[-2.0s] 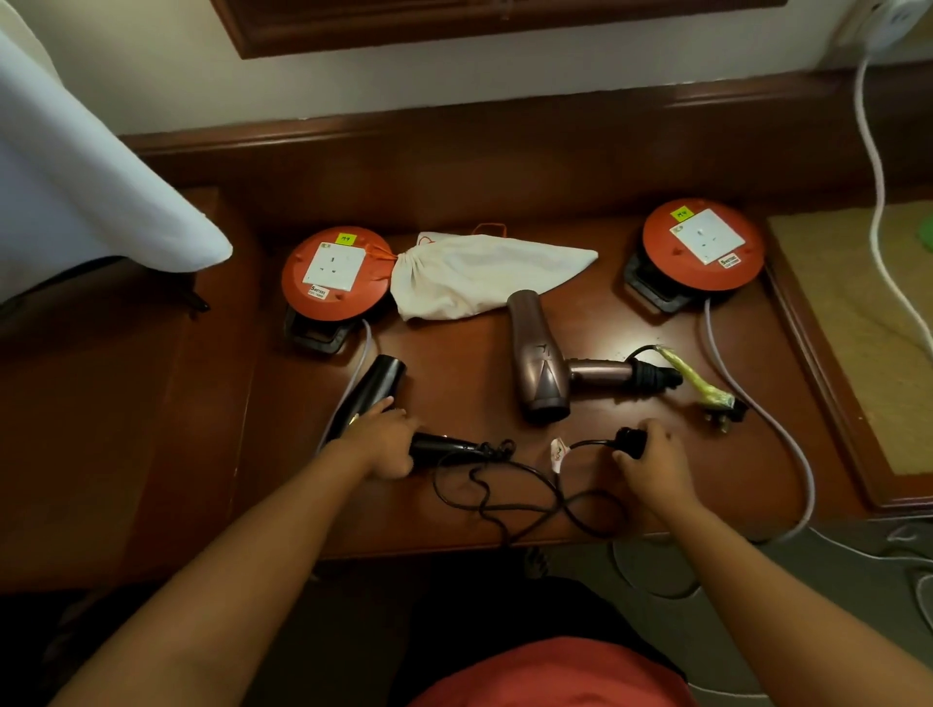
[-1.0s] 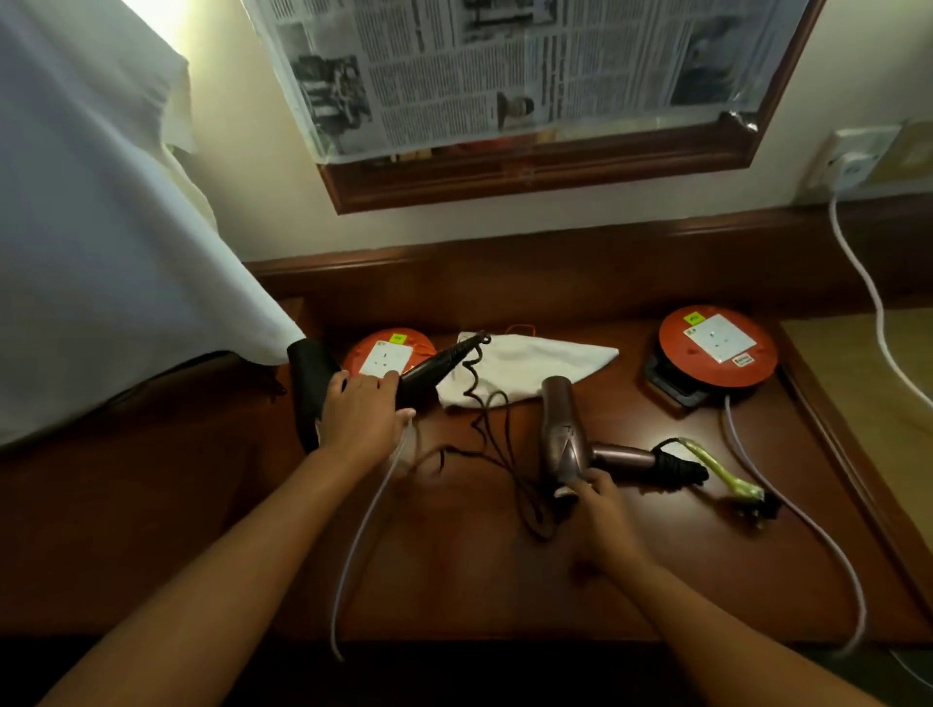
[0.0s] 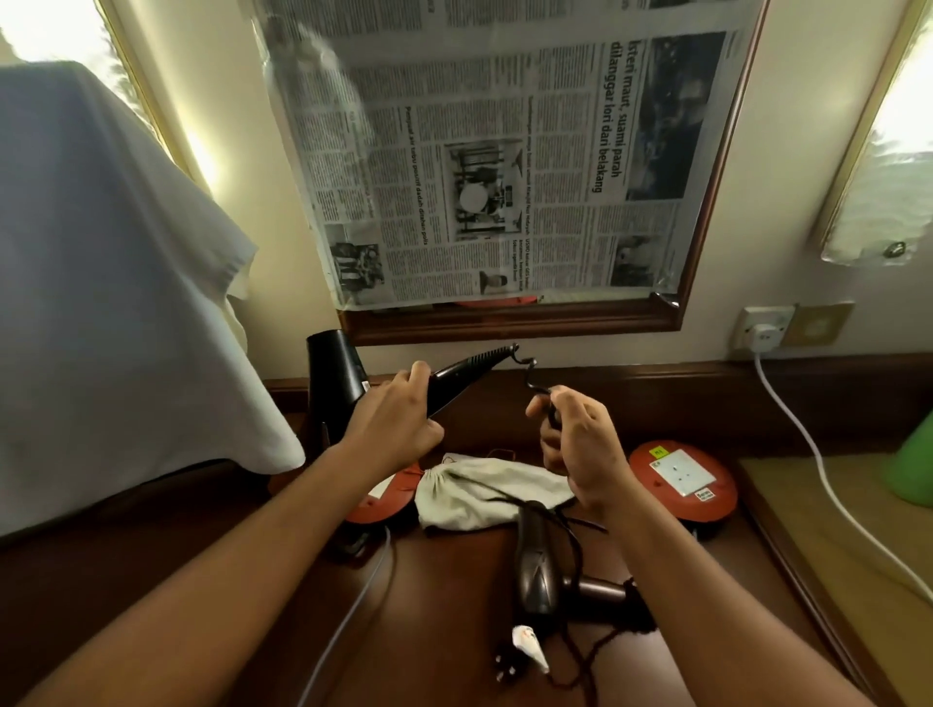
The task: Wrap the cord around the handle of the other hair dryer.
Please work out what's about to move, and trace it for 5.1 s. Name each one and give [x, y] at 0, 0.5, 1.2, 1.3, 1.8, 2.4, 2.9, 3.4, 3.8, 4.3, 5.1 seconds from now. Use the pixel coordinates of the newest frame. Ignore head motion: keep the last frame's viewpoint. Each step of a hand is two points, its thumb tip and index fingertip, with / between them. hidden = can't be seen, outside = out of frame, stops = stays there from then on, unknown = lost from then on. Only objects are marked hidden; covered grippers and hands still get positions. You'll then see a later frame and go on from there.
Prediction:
black hair dryer with cord: [341, 391] [358, 364] [362, 333] [365, 336] [377, 365] [371, 387] [355, 407] [350, 406] [360, 407] [370, 398] [353, 373]
left hand: [428, 415]/[423, 379] [484, 376]/[452, 359] [470, 347]/[452, 337] [472, 346]/[455, 339] [506, 409]/[467, 395] [510, 420]/[468, 411] [496, 422]/[455, 411] [494, 402]/[452, 401] [503, 399]/[458, 411] [508, 407]/[468, 417] [499, 408]/[463, 383]
right hand: [556, 390]/[531, 412] [553, 385]/[531, 378] [513, 363]/[486, 390] [518, 362]/[498, 385] [547, 399]/[540, 407] [549, 384]/[551, 397] [536, 410]/[525, 404] [534, 429]/[522, 431] [533, 427]/[512, 433] [535, 422]/[519, 435] [538, 360]/[536, 366]

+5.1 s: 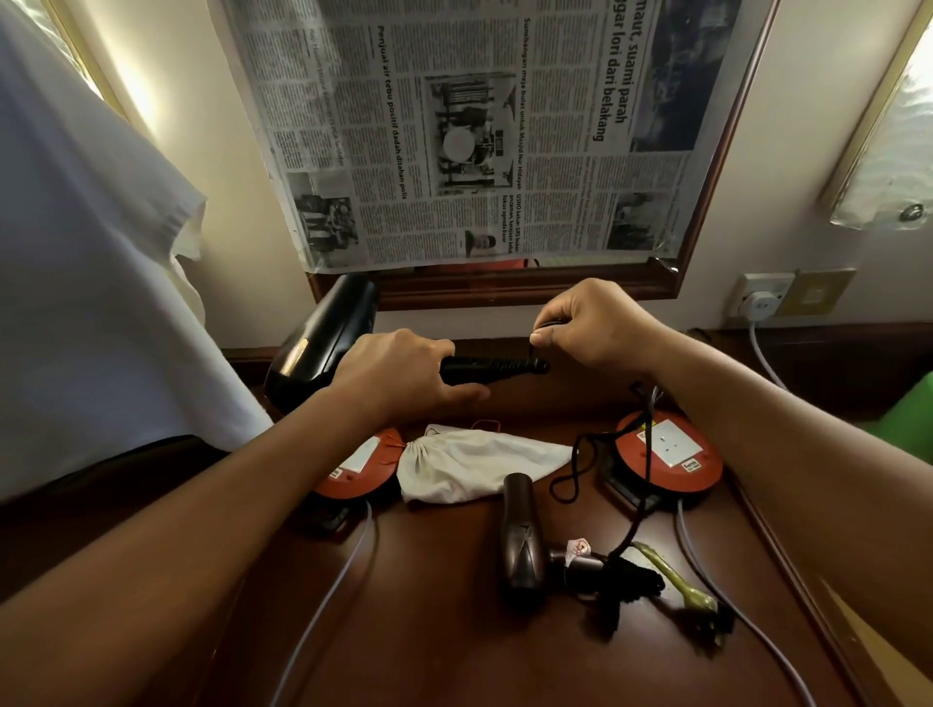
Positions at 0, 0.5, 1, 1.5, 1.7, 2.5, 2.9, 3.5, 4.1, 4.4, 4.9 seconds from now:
black hair dryer with cord: [322, 347] [328, 370] [333, 371] [334, 379] [337, 378] [329, 378] [321, 376] [339, 396] [323, 385] [322, 383] [333, 385]
left hand: [489, 386]/[447, 356] [496, 378]/[448, 358] [501, 373]/[448, 354] [497, 371]/[448, 348] [502, 378]/[452, 370] [492, 413]/[445, 403] [489, 423]/[446, 396] [507, 430]/[456, 413] [493, 398]/[438, 387] [494, 397]/[442, 372] [501, 383]/[449, 368]
right hand: [532, 332]/[529, 338] [535, 361]/[533, 368] [542, 395]/[530, 406] [540, 414]/[523, 430] [541, 422]/[534, 463] [536, 369]/[542, 380] [535, 352]/[539, 363] [538, 376]/[539, 388] [549, 420]/[529, 405] [536, 425]/[536, 470] [529, 433]/[517, 464]

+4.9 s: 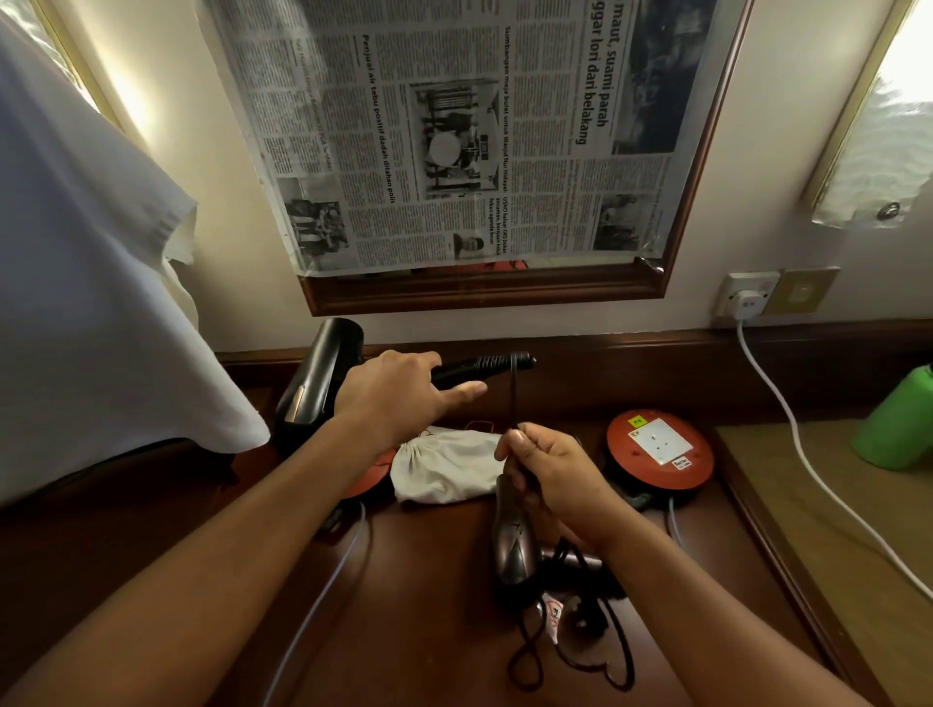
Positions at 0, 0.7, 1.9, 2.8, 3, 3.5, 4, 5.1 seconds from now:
black hair dryer with cord: [319, 383] [345, 380] [336, 418] [328, 403] [328, 405] [328, 402] [341, 396] [330, 419]
left hand: [483, 380]/[435, 367] [504, 406]/[456, 404] [491, 447]/[451, 433] [483, 415]/[437, 394] [483, 415]/[437, 395] [480, 413]/[435, 392] [495, 415]/[454, 403] [494, 448]/[454, 431]
right hand: [511, 429]/[500, 460] [538, 421]/[545, 438] [524, 392]/[528, 411] [516, 440]/[516, 472] [514, 435]/[524, 490] [510, 450]/[515, 499] [529, 433]/[534, 491] [535, 404]/[528, 411]

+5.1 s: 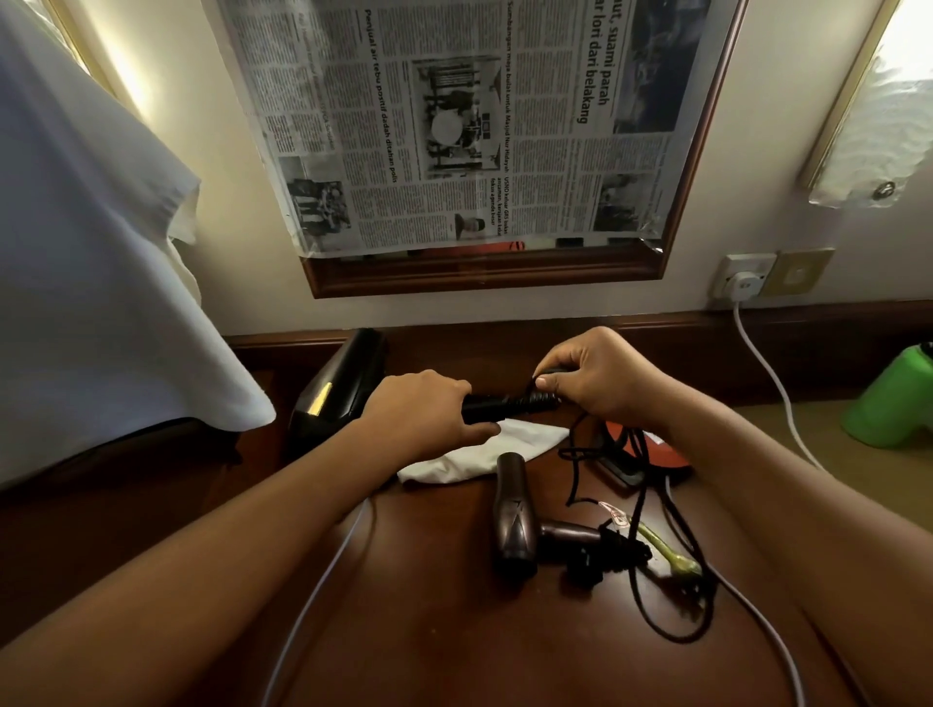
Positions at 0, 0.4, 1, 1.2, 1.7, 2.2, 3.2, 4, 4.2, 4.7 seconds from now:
black hair dryer with cord: [338, 392] [341, 392] [341, 384] [344, 379] [357, 374] [362, 367] [351, 381] [344, 367] [344, 364] [351, 350]
left hand: [498, 420]/[458, 405] [497, 416]/[455, 404] [493, 394]/[451, 373] [496, 393]/[452, 374] [511, 392]/[468, 372] [514, 399]/[473, 390] [478, 420]/[467, 405] [480, 387]/[458, 367] [485, 378]/[458, 358] [490, 351]/[461, 335]
right hand: [538, 377]/[532, 384] [531, 400]/[526, 383] [524, 427]/[509, 432] [525, 426]/[515, 444] [524, 432]/[518, 455] [545, 404]/[547, 429] [544, 392]/[532, 390] [515, 410]/[519, 422] [509, 395]/[515, 429] [508, 414]/[496, 414]

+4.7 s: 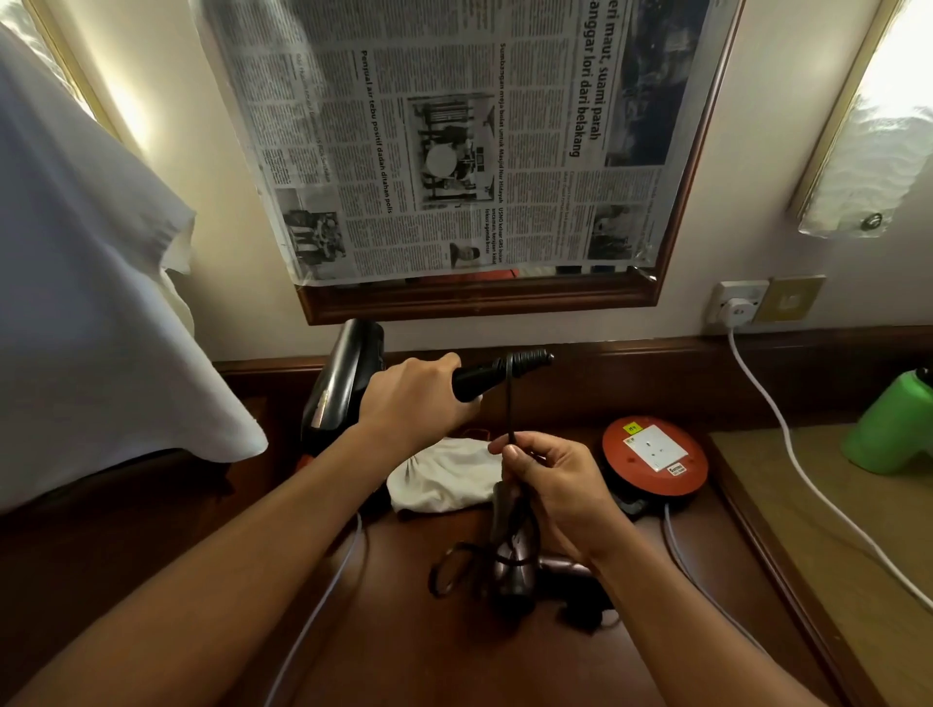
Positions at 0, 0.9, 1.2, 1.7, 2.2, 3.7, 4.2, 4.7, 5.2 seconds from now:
left hand: [484, 384]/[455, 368] [484, 396]/[453, 388] [476, 398]/[445, 390] [492, 418]/[465, 408] [478, 444]/[467, 425] [485, 401]/[460, 376] [498, 391]/[456, 368] [484, 397]/[459, 371] [478, 433]/[459, 424]
right hand: [503, 450]/[490, 451] [511, 433]/[502, 479] [524, 438]/[534, 472] [528, 416]/[537, 435] [521, 404]/[531, 415] [514, 453]/[508, 456] [510, 468]/[496, 489] [513, 477]/[505, 505] [519, 458]/[520, 474]

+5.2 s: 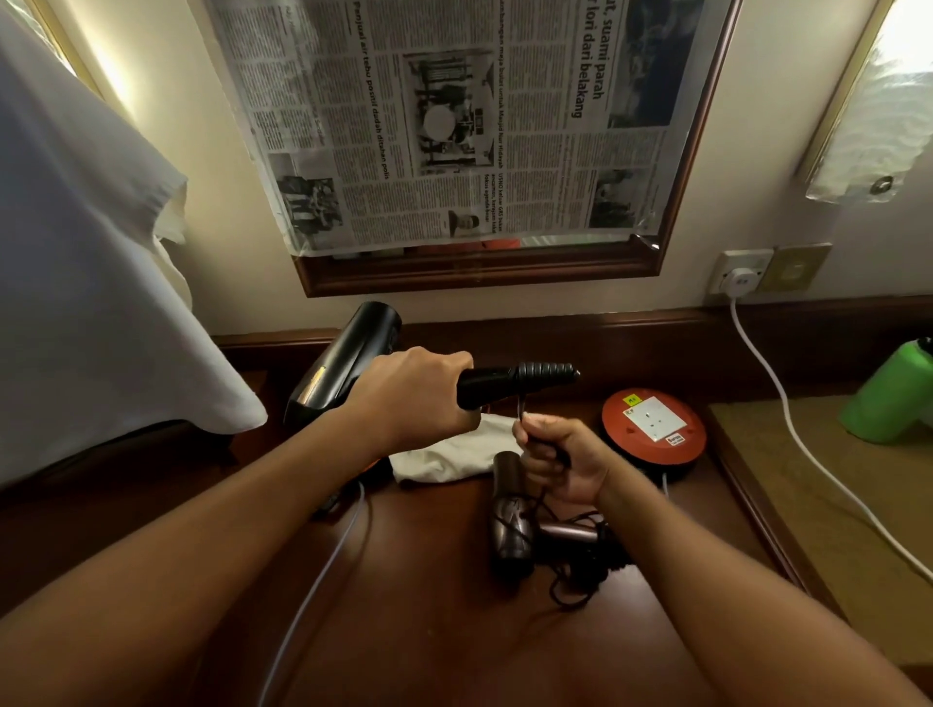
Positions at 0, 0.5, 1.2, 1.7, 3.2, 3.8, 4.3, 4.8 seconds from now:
black hair dryer with cord: [341, 366] [350, 390] [341, 400] [355, 384] [360, 361] [356, 369] [363, 414] [378, 432]
left hand: [478, 397]/[458, 388] [495, 434]/[479, 399] [485, 417]/[457, 406] [491, 403]/[464, 384] [509, 374]/[481, 362] [496, 427]/[481, 396] [491, 446]/[484, 424] [496, 452]/[485, 428]
right hand: [519, 423]/[519, 438] [510, 380]/[514, 390] [505, 384]/[504, 397] [526, 416]/[506, 411] [531, 406]/[541, 433] [522, 375]/[531, 379] [506, 379]/[519, 388] [541, 413]/[542, 437]

